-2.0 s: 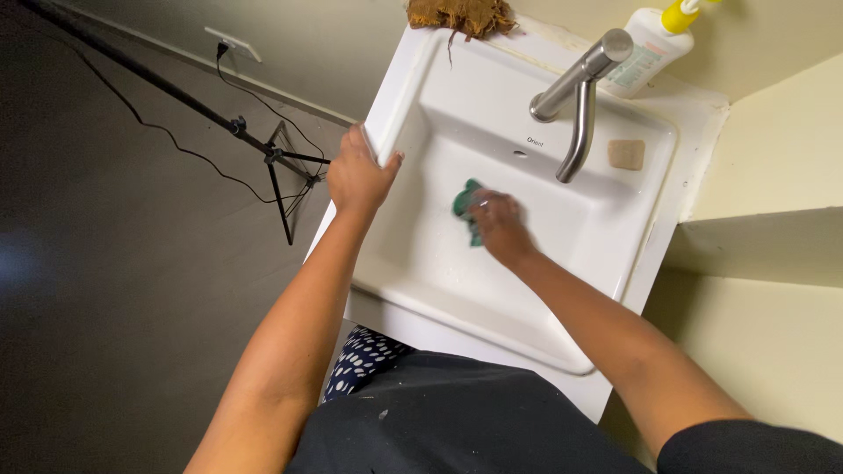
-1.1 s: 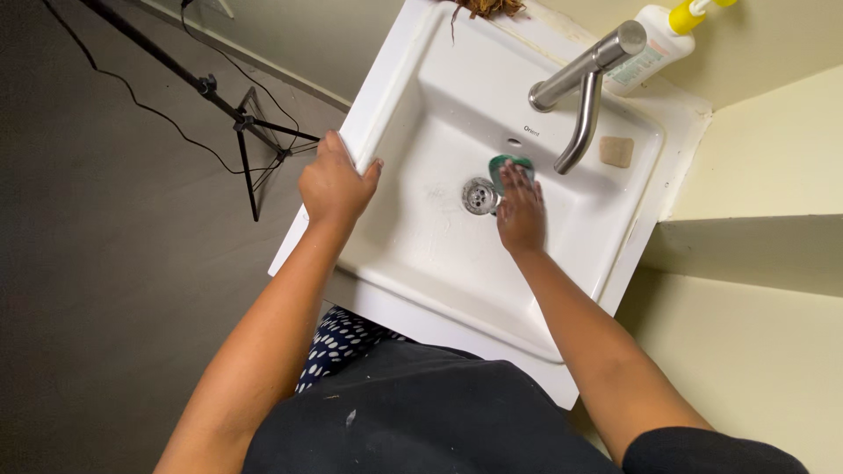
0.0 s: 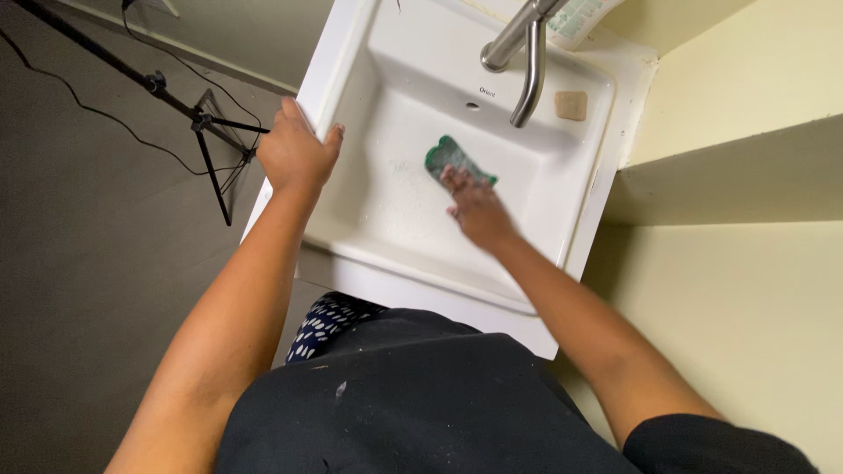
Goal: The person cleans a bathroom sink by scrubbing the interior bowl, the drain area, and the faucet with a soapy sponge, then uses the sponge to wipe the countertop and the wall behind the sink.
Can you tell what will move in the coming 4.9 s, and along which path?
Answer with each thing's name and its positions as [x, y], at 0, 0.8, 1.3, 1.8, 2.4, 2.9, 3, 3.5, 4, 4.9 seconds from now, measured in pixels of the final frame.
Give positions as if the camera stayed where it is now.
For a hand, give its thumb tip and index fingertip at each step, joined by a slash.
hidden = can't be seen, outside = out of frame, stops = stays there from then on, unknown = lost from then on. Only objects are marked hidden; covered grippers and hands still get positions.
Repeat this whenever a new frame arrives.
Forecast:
green scouring pad: [457, 166] [529, 200] [469, 239] [448, 175] [448, 231] [409, 193] [418, 150] [397, 129] [388, 163] [421, 126]
left hand: [339, 133]/[296, 119] [339, 128]/[290, 109] [341, 125]/[291, 102] [340, 119]/[295, 105] [338, 117]/[295, 104] [339, 116]/[288, 84] [337, 116]/[289, 87] [336, 112]/[290, 90] [338, 110]/[285, 83] [335, 107]/[293, 94]
right hand: [447, 210]/[450, 168] [525, 233]/[528, 219] [465, 267]/[454, 257] [407, 227]/[418, 181] [446, 243]/[445, 240] [391, 226]/[389, 207] [396, 186]/[404, 154] [368, 142]/[386, 104] [379, 180]/[380, 158] [404, 180]/[391, 145]

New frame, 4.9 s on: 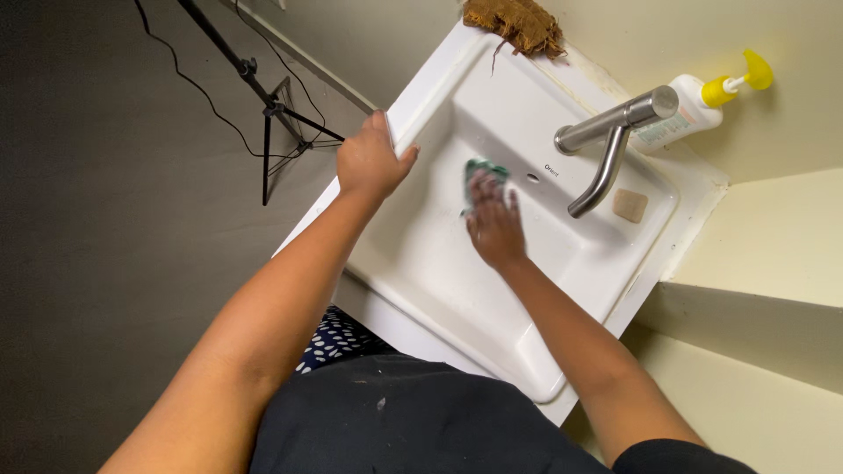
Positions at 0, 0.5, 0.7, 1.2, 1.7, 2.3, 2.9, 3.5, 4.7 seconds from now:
green scouring pad: [485, 183] [463, 168] [468, 159] [413, 173] [410, 175] [409, 128] [407, 157] [388, 178] [367, 249]
left hand: [415, 149]/[381, 125] [415, 148]/[378, 122] [414, 148]/[377, 120] [417, 137]/[382, 117] [391, 113]/[380, 106] [390, 114]/[383, 101] [383, 130]/[379, 102] [354, 160]/[350, 154] [337, 188]/[339, 180]
right hand: [453, 228]/[451, 192] [446, 187]/[453, 163] [438, 164]/[429, 160] [418, 166]/[433, 153] [411, 162]/[419, 155] [411, 129]/[434, 104] [404, 160]/[425, 145] [386, 174]/[407, 161] [362, 257]/[367, 244]

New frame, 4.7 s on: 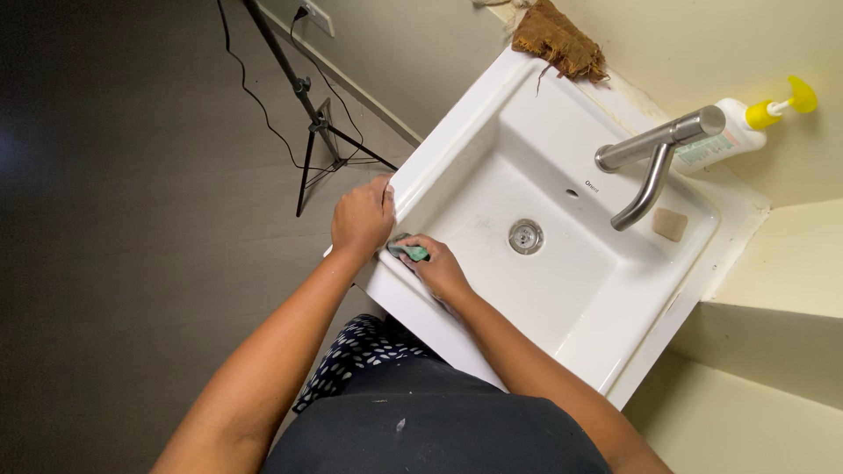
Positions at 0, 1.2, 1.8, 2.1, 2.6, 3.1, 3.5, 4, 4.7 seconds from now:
green scouring pad: [408, 252] [461, 227] [478, 243] [456, 238] [490, 274] [497, 242] [487, 219] [511, 217] [464, 215]
left hand: [390, 189]/[391, 183] [440, 192]/[405, 171] [445, 182]/[410, 155] [450, 179]/[414, 153] [451, 172]/[417, 150] [453, 175]/[418, 151] [453, 172]/[418, 151] [457, 168]/[422, 142] [459, 164]/[424, 135]
right hand: [403, 258]/[408, 247] [462, 245]/[458, 225] [468, 270]/[466, 234] [438, 257]/[450, 225] [486, 275]/[493, 259] [501, 231]/[509, 231] [470, 235]/[479, 199] [478, 228]/[516, 201] [442, 240]/[466, 231]

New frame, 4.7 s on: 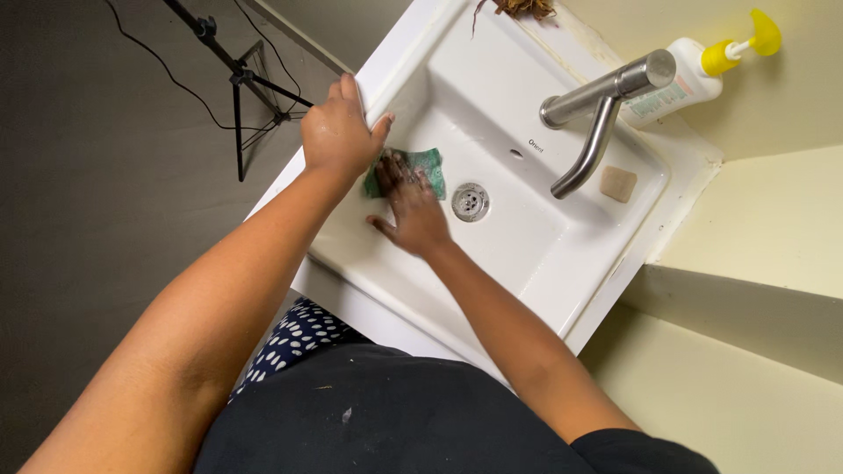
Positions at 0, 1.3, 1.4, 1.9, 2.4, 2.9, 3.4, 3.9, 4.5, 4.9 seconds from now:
green scouring pad: [407, 175] [428, 196] [479, 185] [492, 188] [486, 202] [423, 189] [525, 229] [550, 227] [413, 250] [451, 168]
left hand: [390, 118]/[345, 85] [395, 118]/[348, 85] [395, 119]/[350, 88] [394, 115]/[349, 92] [396, 112]/[353, 92] [396, 108]/[355, 86] [399, 108]/[356, 87] [399, 109]/[358, 87] [401, 100]/[358, 76] [401, 96]/[360, 73]
right hand: [383, 204]/[411, 192] [429, 216]/[425, 201] [465, 205]/[459, 203] [485, 208]/[491, 184] [472, 205]/[469, 197] [421, 197]/[412, 195] [527, 226]/[520, 237] [545, 242]/[545, 228] [419, 248]/[413, 237] [408, 197]/[436, 159]

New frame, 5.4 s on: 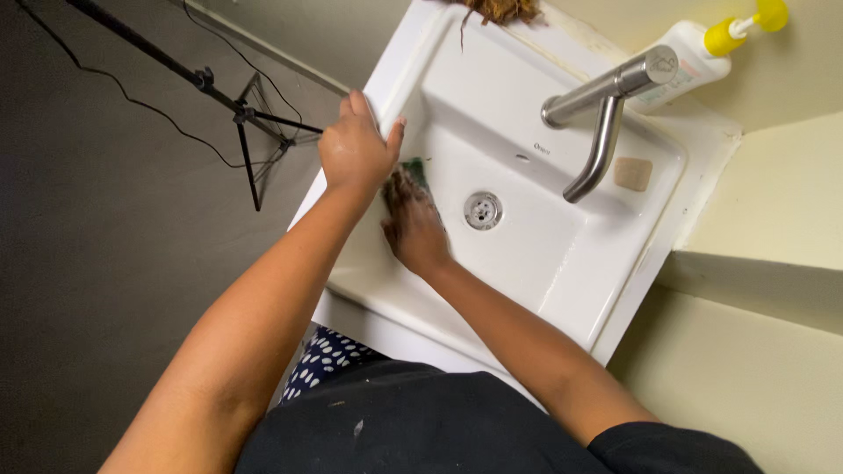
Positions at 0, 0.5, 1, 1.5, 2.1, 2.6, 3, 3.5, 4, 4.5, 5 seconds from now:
green scouring pad: [410, 179] [403, 195] [418, 174] [466, 190] [416, 153] [425, 57] [457, 68] [496, 84] [459, 84] [452, 74] [473, 93]
left hand: [400, 122]/[356, 105] [405, 122]/[359, 90] [378, 177]/[343, 120] [387, 157]/[359, 91] [377, 104]/[370, 71] [391, 88]/[377, 41] [414, 95]/[419, 24] [412, 119]/[425, 22] [415, 111]/[425, 16] [419, 109]/[428, 12] [416, 104]/[431, 9]
right hand: [398, 227]/[410, 187] [391, 219]/[401, 188] [408, 206]/[415, 169] [444, 215]/[456, 180] [418, 138]/[421, 131] [415, 93]/[405, 63] [435, 96]/[447, 60] [465, 127]/[484, 78] [435, 133]/[449, 80] [422, 113]/[451, 38] [446, 131]/[463, 63]

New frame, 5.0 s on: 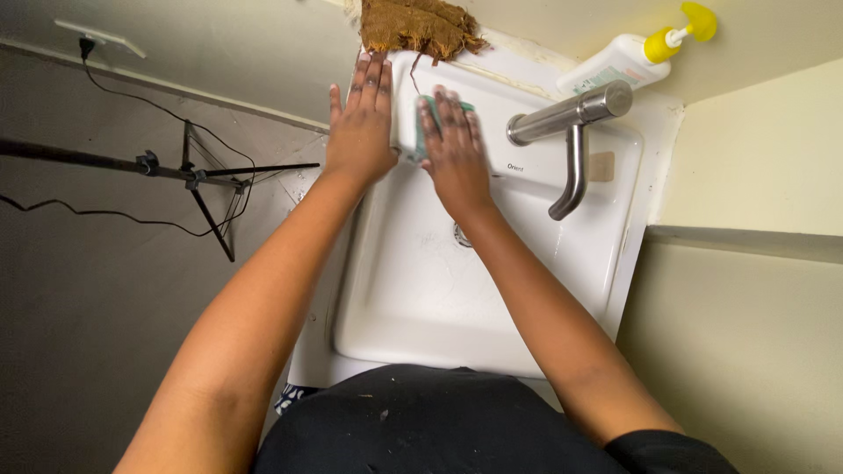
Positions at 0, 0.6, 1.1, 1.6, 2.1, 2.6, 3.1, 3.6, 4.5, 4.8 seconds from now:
green scouring pad: [441, 128] [472, 141] [463, 140] [461, 144] [468, 147] [520, 168] [546, 171] [507, 202] [459, 246] [459, 246]
left hand: [390, 152]/[385, 63] [393, 150]/[380, 62] [394, 151]/[383, 64] [396, 148]/[391, 62] [394, 143]/[402, 71] [437, 142]/[475, 101] [450, 180]/[508, 117] [500, 170]/[518, 132] [628, 82]/[627, 83] [624, 85]/[627, 82]
right hand: [423, 165]/[427, 105] [456, 167]/[465, 118] [450, 168]/[455, 111] [466, 161]/[448, 126] [474, 167]/[459, 133] [513, 193]/[538, 154] [516, 194]/[544, 152] [523, 191]/[519, 186] [542, 186]/[522, 179] [514, 167]/[515, 193]

